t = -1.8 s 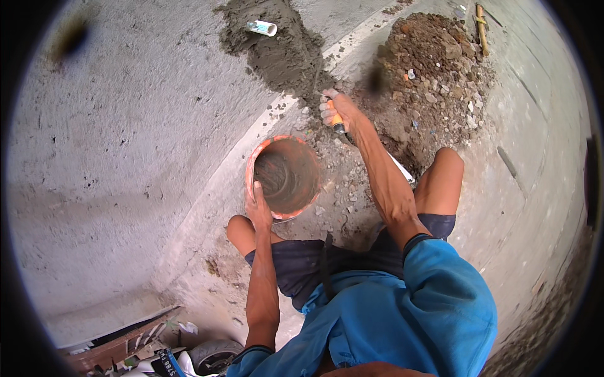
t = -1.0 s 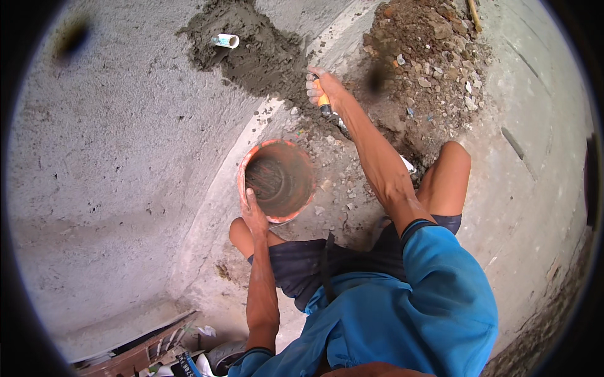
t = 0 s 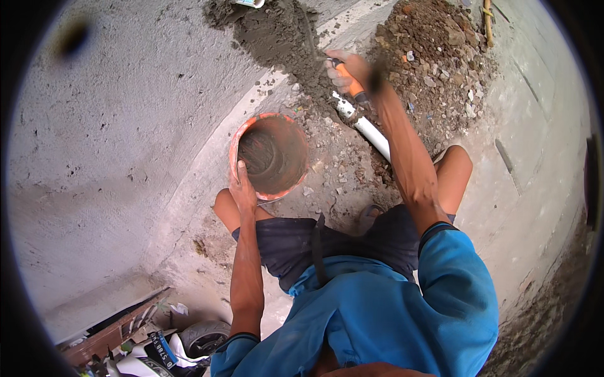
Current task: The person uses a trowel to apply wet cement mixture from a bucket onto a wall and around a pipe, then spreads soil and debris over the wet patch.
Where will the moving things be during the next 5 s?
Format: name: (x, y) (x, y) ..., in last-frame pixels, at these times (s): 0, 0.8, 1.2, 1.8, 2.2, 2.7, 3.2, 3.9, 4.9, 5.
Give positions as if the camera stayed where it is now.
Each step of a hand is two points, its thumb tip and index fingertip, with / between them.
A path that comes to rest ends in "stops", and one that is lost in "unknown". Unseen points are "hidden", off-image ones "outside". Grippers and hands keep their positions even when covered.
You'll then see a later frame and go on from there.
orange cement bucket: (270, 156) (271, 155) (270, 156) (273, 153) (270, 155) (270, 156) (273, 153) (269, 155) (261, 164) (263, 164)
orange-handled trowel: (323, 57) (301, 88) (302, 98) (303, 69) (331, 109) (276, 87) (312, 75) (382, 116) (440, 50) (469, 51)
left hand: (241, 164)/(239, 161) (242, 163)/(237, 159) (240, 163)/(235, 158) (242, 161)/(237, 155) (241, 163)/(239, 159) (242, 161)/(239, 158) (245, 160)/(243, 158) (250, 160)/(240, 151) (233, 173)/(225, 176) (238, 171)/(231, 175)
right hand: (329, 55)/(332, 67) (303, 77)/(301, 80) (301, 87)/(299, 95) (304, 58)/(303, 62) (330, 95)/(328, 101) (277, 73)/(274, 78) (312, 65)/(308, 67) (387, 125)/(396, 128) (446, 63)/(453, 70) (470, 64)/(477, 70)

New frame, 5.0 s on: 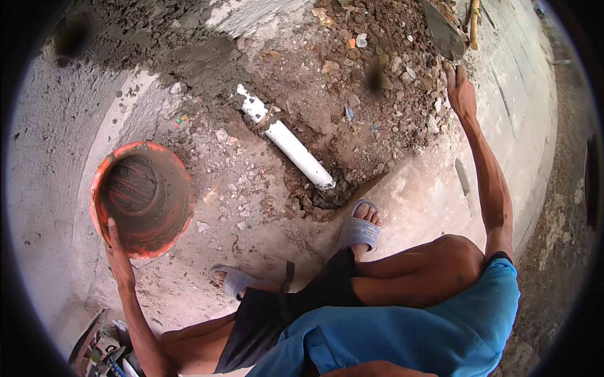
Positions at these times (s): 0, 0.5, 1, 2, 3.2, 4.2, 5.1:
orange-handled trowel: (450, 49) (433, 86) (424, 97) (429, 126) (397, 149) (421, 117) (419, 103)
left hand: (110, 222)/(111, 215) (110, 224)/(109, 214) (108, 210)/(104, 201) (103, 214)/(102, 205) (107, 210)/(104, 202) (106, 208)/(106, 201) (103, 206)/(106, 194)
right hand: (448, 66)/(454, 75) (431, 100)/(439, 107) (421, 111)/(425, 116) (428, 129)/(424, 142) (389, 152)/(397, 156) (416, 125)/(423, 132) (410, 111)/(414, 119)

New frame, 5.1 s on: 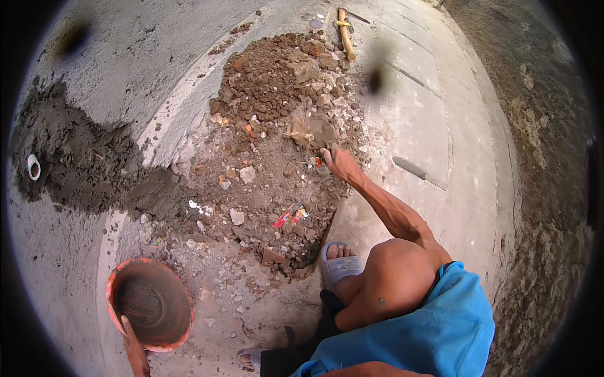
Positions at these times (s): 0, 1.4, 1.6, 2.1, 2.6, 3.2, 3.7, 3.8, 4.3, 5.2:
orange cement bucket: (151, 304) (149, 304) (151, 311) (148, 304) (121, 318) (144, 326) (153, 322) (157, 323) (152, 319) (150, 317)
orange-handled trowel: (326, 139) (298, 175) (333, 161) (297, 154) (259, 201) (234, 250) (224, 235) (247, 223) (381, 112) (392, 159)
left hand: (122, 319)/(123, 315) (121, 320)/(122, 318) (123, 325)/(127, 327) (126, 317)/(131, 322) (98, 338)/(108, 340) (119, 337)/(126, 343) (125, 330)/(128, 338) (127, 331)/(128, 333) (114, 324)/(119, 323) (115, 321)/(119, 319)
right hand: (322, 151)/(332, 154) (311, 190)/(324, 190) (338, 173)/(352, 181) (299, 169)/(311, 170) (280, 228)/(286, 223) (232, 243)/(246, 249) (229, 227)/(239, 238) (258, 208)/(268, 223) (380, 117)/(388, 126) (392, 165)/(396, 175)

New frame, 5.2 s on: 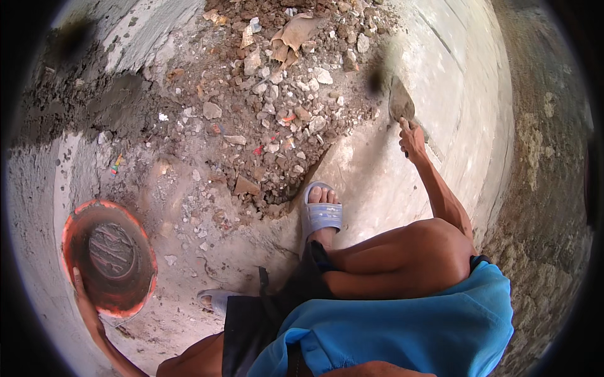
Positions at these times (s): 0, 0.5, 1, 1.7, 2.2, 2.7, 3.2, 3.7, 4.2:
orange-handled trowel: (402, 110) (358, 90) (290, 166) (298, 64) (275, 51) (268, 66) (278, 0) (268, 58) (226, 86)
right hand: (401, 117)/(401, 127) (364, 108)/(371, 113) (308, 174)/(312, 163) (302, 65)/(309, 67) (298, 73)/(308, 73) (268, 71)/(282, 68) (286, 15)/(299, 17) (283, 72)/(295, 67) (235, 102)/(250, 98)

